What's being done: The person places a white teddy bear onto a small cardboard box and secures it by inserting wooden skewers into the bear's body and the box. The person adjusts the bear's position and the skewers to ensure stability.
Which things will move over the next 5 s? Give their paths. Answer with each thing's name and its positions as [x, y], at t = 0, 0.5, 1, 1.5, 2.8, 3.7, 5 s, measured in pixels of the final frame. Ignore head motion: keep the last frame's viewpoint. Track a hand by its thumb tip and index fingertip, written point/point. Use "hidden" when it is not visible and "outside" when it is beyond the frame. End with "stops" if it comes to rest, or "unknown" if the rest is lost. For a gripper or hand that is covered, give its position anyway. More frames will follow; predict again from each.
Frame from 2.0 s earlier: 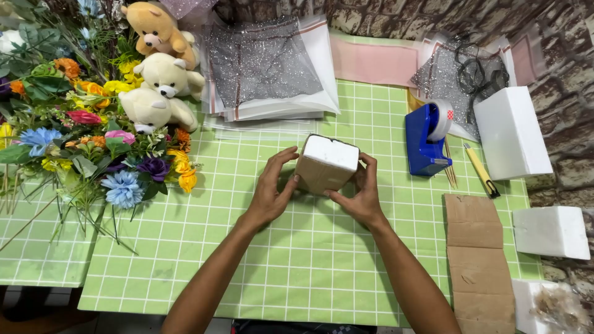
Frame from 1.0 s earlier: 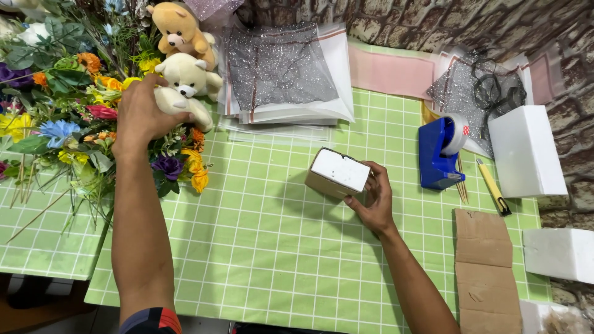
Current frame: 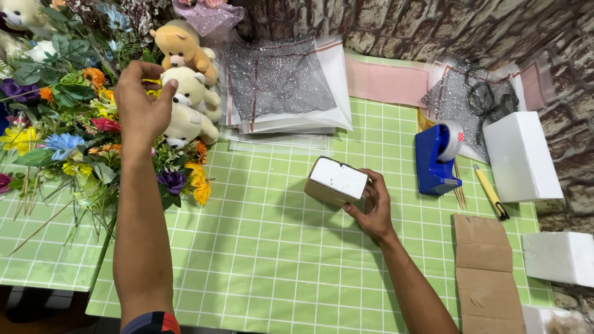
white teddy bear: [190, 91] [186, 90] [185, 87] [149, 73] [212, 111] [281, 191] [257, 237]
orange teddy bear: [185, 49] [185, 49] [185, 49] [185, 49] [185, 49] [185, 49] [170, 68]
left hand: [171, 82]/[159, 72] [183, 119]/[167, 95] [194, 96]/[160, 72] [161, 72]/[112, 68] [223, 117]/[189, 74] [279, 227]/[285, 158] [177, 82]/[149, 55]

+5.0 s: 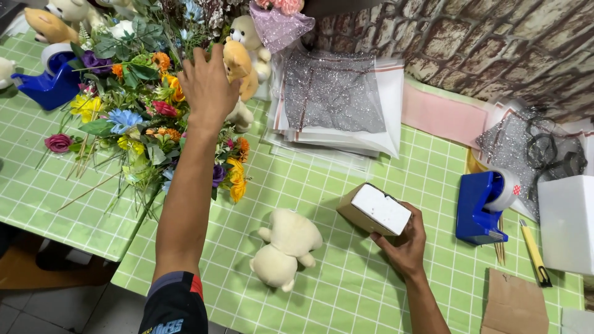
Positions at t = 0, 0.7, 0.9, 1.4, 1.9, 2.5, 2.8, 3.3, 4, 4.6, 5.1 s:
cardboard-wrapped foam block: [375, 212] [375, 211] [374, 212] [374, 212] [375, 212] [376, 213] [375, 212] [375, 213] [401, 204] [389, 208] [380, 212]
white teddy bear: [284, 248] [284, 248] [284, 248] [284, 248] [284, 248] [284, 248] [284, 248] [294, 247] [329, 210] [363, 207] [417, 192]
orange teddy bear: [239, 70] [249, 83] stops
white teddy bear: [251, 42] [251, 42] [251, 42] [251, 42] [253, 45] [262, 59] stops
left hand: [239, 82]/[220, 52] [243, 73]/[243, 63] [231, 73]/[239, 49] [257, 145]/[264, 140] [244, 40]/[239, 16] [258, 60]/[258, 43] [253, 72]/[253, 65] [277, 241]/[322, 228] [339, 217]/[337, 200] [360, 231]/[369, 189] [407, 204]/[431, 163]
right hand: [374, 234]/[398, 203] [374, 234]/[398, 203] [374, 235]/[398, 203] [370, 236]/[396, 203] [376, 235]/[398, 202] [376, 235]/[398, 203] [375, 236]/[398, 203] [372, 237]/[399, 204] [391, 227]/[416, 209] [380, 232]/[408, 199] [388, 225]/[406, 201]

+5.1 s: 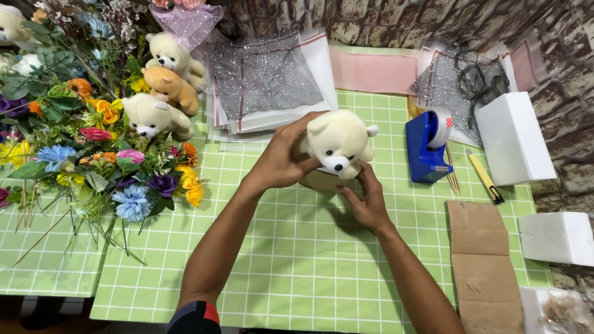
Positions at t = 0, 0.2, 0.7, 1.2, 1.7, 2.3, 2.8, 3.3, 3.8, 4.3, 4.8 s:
white teddy bear: [338, 146] [341, 148] [334, 149] [339, 144] [340, 141] [333, 121] [330, 119] [339, 114] [333, 118] stops
left hand: [331, 159]/[339, 114] [336, 163]/[342, 117] [329, 168]/[330, 125] [324, 179]/[320, 135] [329, 185]/[324, 136] [333, 172]/[316, 125] [337, 167]/[314, 125] stops
right hand: [337, 187]/[347, 160] [338, 187]/[343, 160] [335, 168]/[355, 129] [350, 153]/[362, 129] [347, 154]/[359, 130] [339, 137]/[348, 115] [338, 136]/[344, 112] [347, 134]/[357, 108] [343, 138]/[351, 111] [341, 140]/[349, 114] [341, 140]/[348, 116]

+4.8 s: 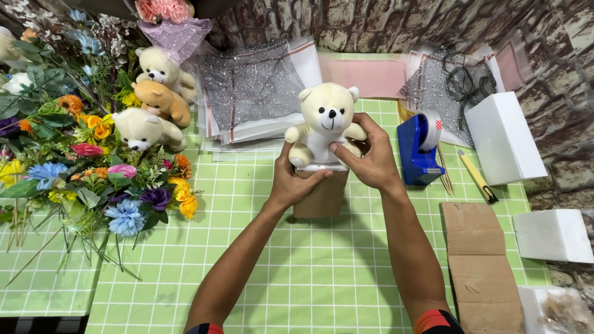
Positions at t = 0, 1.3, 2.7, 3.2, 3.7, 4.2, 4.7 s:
wooden skewer: hidden hidden [443, 166] [464, 158] [424, 133] [351, 137] [346, 141]
left hand: [332, 174]/[309, 134] [321, 155]/[311, 139] stops
right hand: [333, 146]/[339, 122] [333, 158]/[338, 124] [445, 169]/[441, 165] [458, 158]/[455, 161] [418, 140]/[442, 101] [349, 143]/[373, 113] [346, 144]/[363, 117]

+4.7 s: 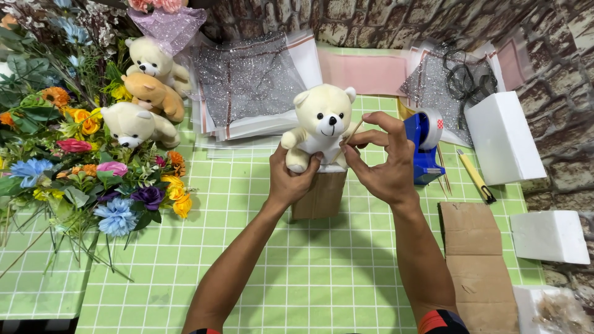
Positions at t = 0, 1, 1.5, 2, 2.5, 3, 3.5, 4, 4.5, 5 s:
wooden skewer: [347, 142] [338, 140] [335, 143] [335, 146] [332, 145] [340, 157] stops
left hand: [318, 156]/[308, 138] [318, 156]/[310, 139] [318, 155]/[310, 139] [318, 158]/[310, 140] [315, 154]/[307, 136] [322, 159]/[309, 135] [302, 157]/[310, 141] [308, 156]/[308, 136] stops
right hand: [346, 145]/[366, 117] [342, 139]/[348, 109] [355, 137]/[344, 118] [359, 139]/[343, 123] [349, 145]/[337, 129] [330, 170]/[345, 131] [332, 174]/[346, 123] [357, 177]/[375, 109] [487, 129]/[492, 127] [464, 153]/[463, 153]

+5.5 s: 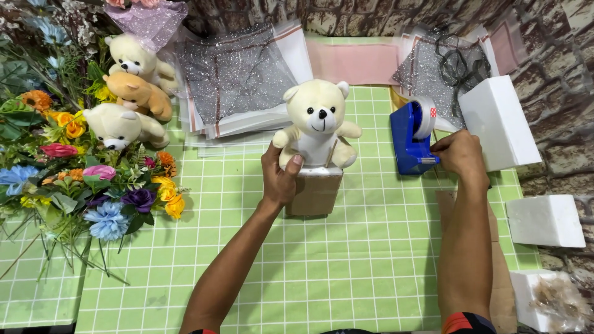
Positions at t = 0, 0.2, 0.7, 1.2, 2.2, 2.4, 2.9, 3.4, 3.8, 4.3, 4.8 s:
wooden skewer: [330, 152] [330, 152] [330, 152] [330, 152] [330, 152] [330, 152] [330, 152] [330, 152] [330, 152] [334, 162] [333, 169]
wooden skewer: [434, 151] [435, 149] [466, 132] [332, 141] [310, 146] [310, 147] [308, 156] [311, 162] stops
left hand: [298, 156]/[298, 135] [297, 156]/[299, 138] [297, 157]/[299, 138] [300, 159]/[300, 140] [301, 161]/[302, 136] [301, 160]/[301, 135] [302, 161]/[301, 138] [301, 160]/[301, 137] [302, 161]/[302, 139] [305, 160]/[304, 140] [304, 171]/[307, 141]
right hand: [438, 153]/[431, 149] [441, 156]/[431, 153] [468, 121]/[480, 115] [327, 143]/[350, 114] [304, 140]/[312, 123] [303, 143]/[312, 125] [322, 141]/[310, 144] [361, 132]/[368, 103] [342, 189]/[336, 129] [344, 157]/[339, 147] [336, 194]/[344, 125]

